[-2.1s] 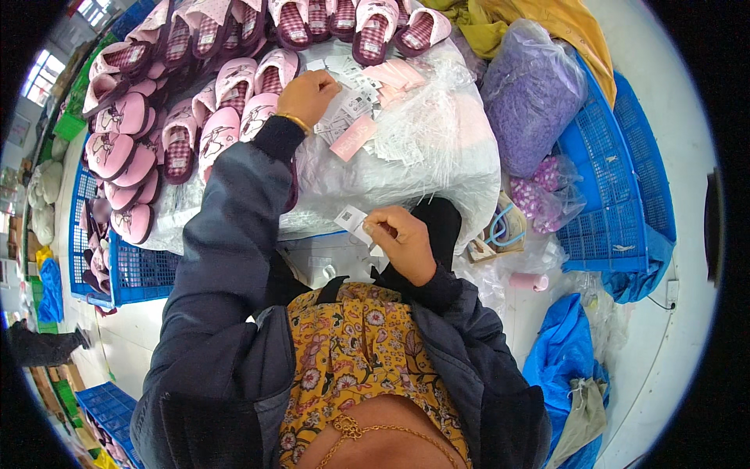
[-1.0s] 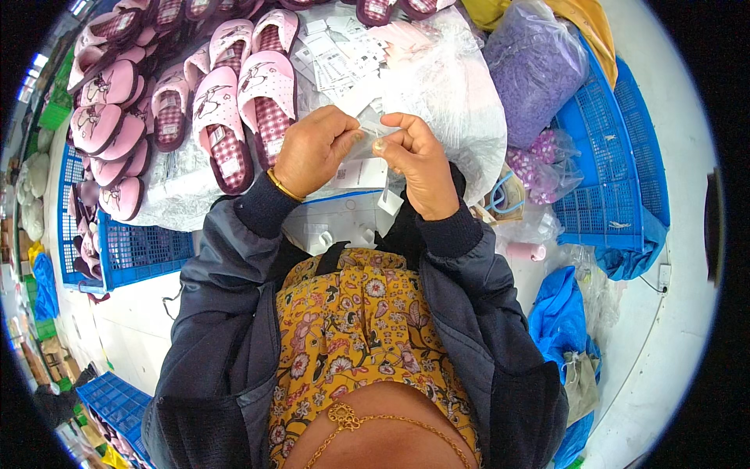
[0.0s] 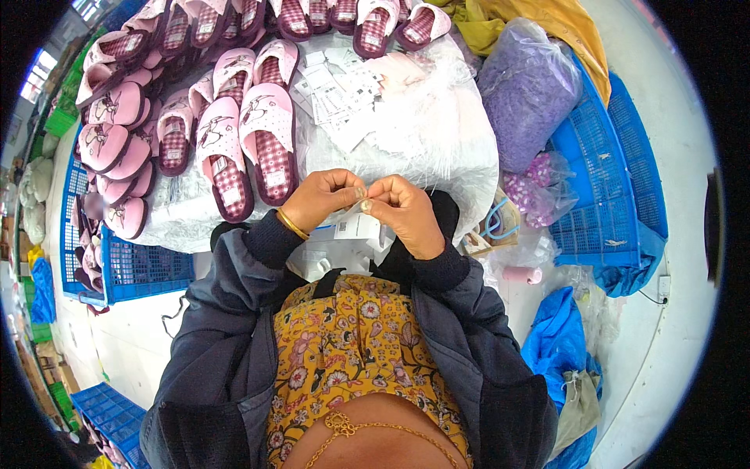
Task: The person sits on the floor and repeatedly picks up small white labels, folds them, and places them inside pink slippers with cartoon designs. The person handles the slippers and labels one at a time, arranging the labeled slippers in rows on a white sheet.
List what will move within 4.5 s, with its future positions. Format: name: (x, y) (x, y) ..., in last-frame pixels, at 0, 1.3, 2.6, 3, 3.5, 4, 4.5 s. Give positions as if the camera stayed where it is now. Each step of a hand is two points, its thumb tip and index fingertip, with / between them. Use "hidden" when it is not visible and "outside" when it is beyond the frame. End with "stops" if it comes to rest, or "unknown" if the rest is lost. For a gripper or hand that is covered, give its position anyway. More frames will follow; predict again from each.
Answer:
bunch of paper tags on a string: (359, 227) (368, 210) (372, 201) (366, 204) (358, 208) (333, 223) (291, 227)
small white label: hidden hidden (362, 137) (370, 152) (351, 199) hidden hidden
left hand: (361, 192)/(362, 197) (356, 101)/(337, 97) (349, 140)/(338, 137) (355, 162)/(349, 155) (346, 179)/(351, 181) (325, 198)/(325, 191) (236, 157)/(257, 139)
right hand: (365, 206)/(368, 198) (381, 200)/(379, 194) (372, 173)/(380, 146) (362, 170)/(371, 146) (358, 189)/(362, 175) (337, 206)/(336, 197) (282, 191)/(282, 185)

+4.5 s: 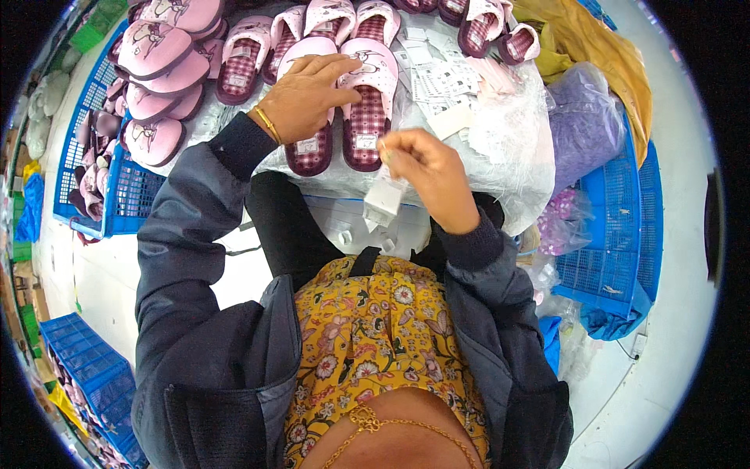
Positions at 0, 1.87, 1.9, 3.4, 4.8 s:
bunch of paper tags on a string: (383, 199) (358, 180) (358, 178) (322, 164) (319, 171)
pink cartoon slipper: (308, 117) (308, 95) (307, 95) (307, 88) (311, 88)
pink cartoon slipper: (368, 104) (374, 84) stops
left hand: (322, 104)/(355, 93) (350, 103)/(364, 93) (349, 101)/(364, 91) (318, 103)/(334, 98) (323, 106)/(332, 100)
right hand: (386, 159)/(383, 151) (362, 118)/(370, 111) (362, 117)/(369, 110) (341, 122)/(344, 105) (338, 118)/(335, 104)

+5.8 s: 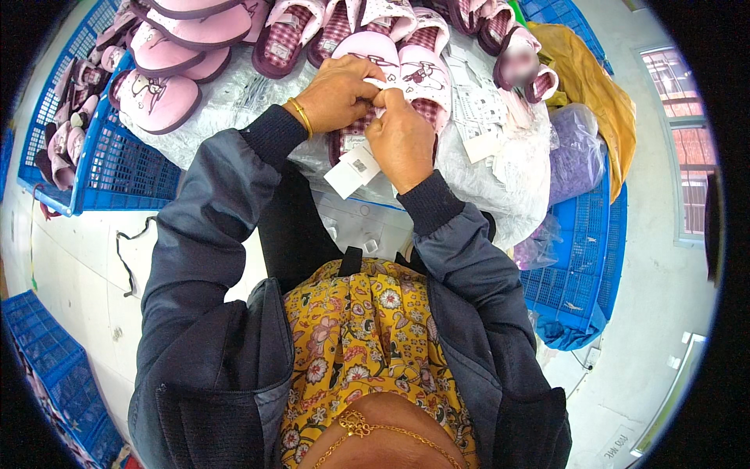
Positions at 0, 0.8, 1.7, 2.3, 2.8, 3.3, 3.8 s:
bunch of paper tags on a string: (354, 171) (353, 168) (357, 161) (357, 163) (357, 164) (348, 134) (381, 136)
pink cartoon slipper: (361, 82) (362, 82) (362, 84) (364, 87) (385, 97) stops
pink cartoon slipper: (424, 94) (424, 94) (428, 94) (428, 97) (434, 110) stops
left hand: (366, 107)/(375, 100) (365, 106)/(375, 99) (369, 103)/(377, 96) (371, 96)/(377, 87) (381, 90)/(382, 84) (368, 59)/(373, 68) (372, 63)/(376, 70)
right hand: (380, 118)/(382, 103) (381, 115)/(385, 102) (383, 120)/(393, 107) (376, 125)/(392, 103) (392, 160)/(409, 139) (384, 166)/(398, 129) (426, 143)/(425, 119)

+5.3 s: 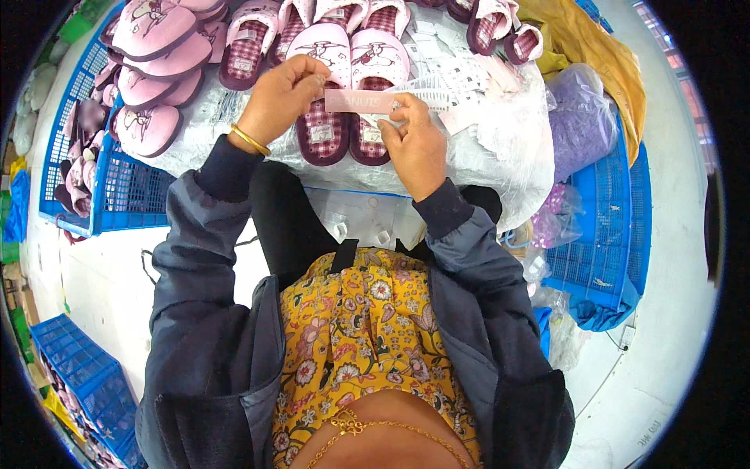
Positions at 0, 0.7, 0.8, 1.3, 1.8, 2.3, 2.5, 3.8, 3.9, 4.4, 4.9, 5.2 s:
bunch of paper tags on a string: (366, 102) (372, 101) (371, 101) (392, 97) (395, 97) (396, 100) (395, 99) (370, 160) (393, 141) hidden hidden hidden
pink cartoon slipper: (321, 89) (321, 89) (321, 89) (321, 89) (321, 89) (321, 89) (321, 89) (324, 136) (339, 136) hidden hidden hidden
pink cartoon slipper: (379, 88) (379, 88) (379, 88) (379, 88) (379, 88) (379, 88) (379, 88) (384, 146) (408, 160) hidden hidden hidden
left hand: (318, 79)/(326, 75) (343, 115)/(348, 107) (349, 118)/(354, 111) (367, 116)/(368, 107) (369, 116)/(371, 108) (370, 118)/(371, 110) (369, 118)/(370, 111) (315, 106)/(319, 90) (333, 84)/(338, 70) outside outside outside
right hand: (382, 126)/(395, 102) (393, 109)/(399, 100) (389, 111)/(395, 105) (383, 118)/(386, 112) (381, 122)/(386, 116) (386, 125)/(385, 117) (387, 124)/(388, 117) (404, 114)/(400, 102) (431, 95)/(428, 82) outside (482, 135)/(479, 132) (476, 143)/(475, 140)

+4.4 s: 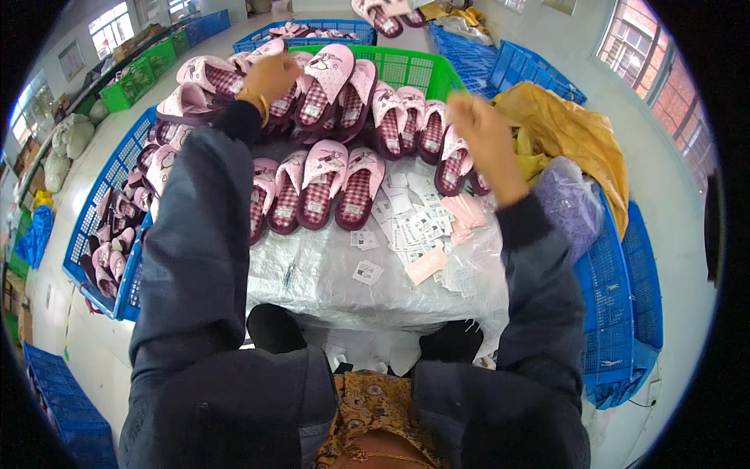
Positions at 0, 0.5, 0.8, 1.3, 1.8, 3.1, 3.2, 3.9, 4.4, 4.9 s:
pink cartoon slipper: (212, 76) (212, 76) (210, 70) (223, 75) (217, 76) (336, 241) stops
pink cartoon slipper: (189, 106) (189, 106) (189, 106) (199, 110) (204, 103) (292, 235) stops
pink paper tag: (427, 265) (427, 265) (427, 265) (427, 265) (427, 265) (427, 265) (427, 265) (420, 253) (495, 275) (494, 282)
left hand: (302, 66)/(293, 65) (283, 79)/(279, 76) (241, 67)/(239, 58) (199, 84)/(203, 59) (186, 78)/(195, 69) (393, 270)/(394, 255) (413, 267)/(408, 250) (409, 250)/(403, 258) (486, 271)/(484, 275) (487, 279)/(483, 282)
right hand: (453, 112)/(457, 103) (447, 279)/(446, 275) (443, 286)/(443, 283) (419, 282)/(419, 280) (415, 290)/(416, 286) (467, 347)/(455, 355) (459, 322)/(446, 330) (466, 335)/(473, 330) (463, 324)/(467, 319) (458, 326)/(460, 323)

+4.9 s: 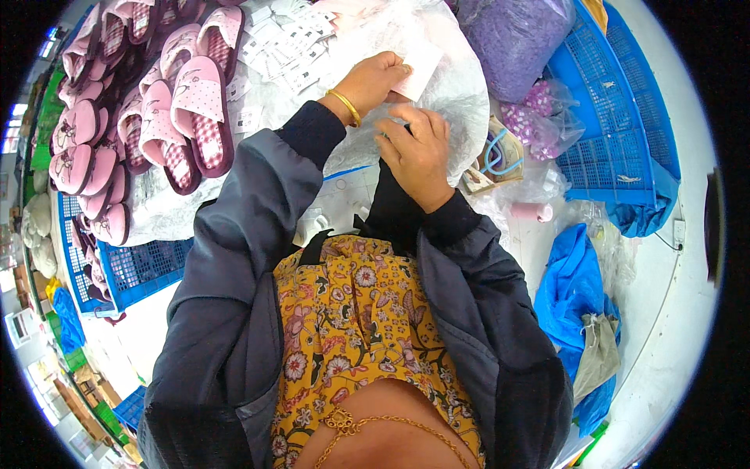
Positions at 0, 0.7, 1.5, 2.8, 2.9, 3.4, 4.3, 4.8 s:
pink paper tag: (417, 68) (417, 68) (397, 89) (354, 184) (351, 190) (333, 197) (352, 176) (352, 184)
thin clear plastic tag string: hidden hidden (419, 182) (424, 235) (423, 235) (394, 220) (356, 161) (358, 163)
small white label: (250, 120) (250, 120) (250, 120) (250, 120) (250, 120) (250, 120) (260, 118) (266, 117)
left hand: (409, 68)/(409, 75) (409, 68)/(408, 73) (382, 81)/(385, 90) (364, 157)/(369, 160) (365, 158)/(369, 163) (334, 158)/(330, 156) (280, 69)/(276, 66) (276, 119)/(275, 114)
right hand: (386, 136)/(383, 131) (380, 142)/(379, 141) (409, 142)/(413, 127) (375, 169)/(380, 159) (371, 173)/(377, 163) (343, 168)/(346, 153) (355, 159)/(354, 145) (358, 162)/(355, 148)

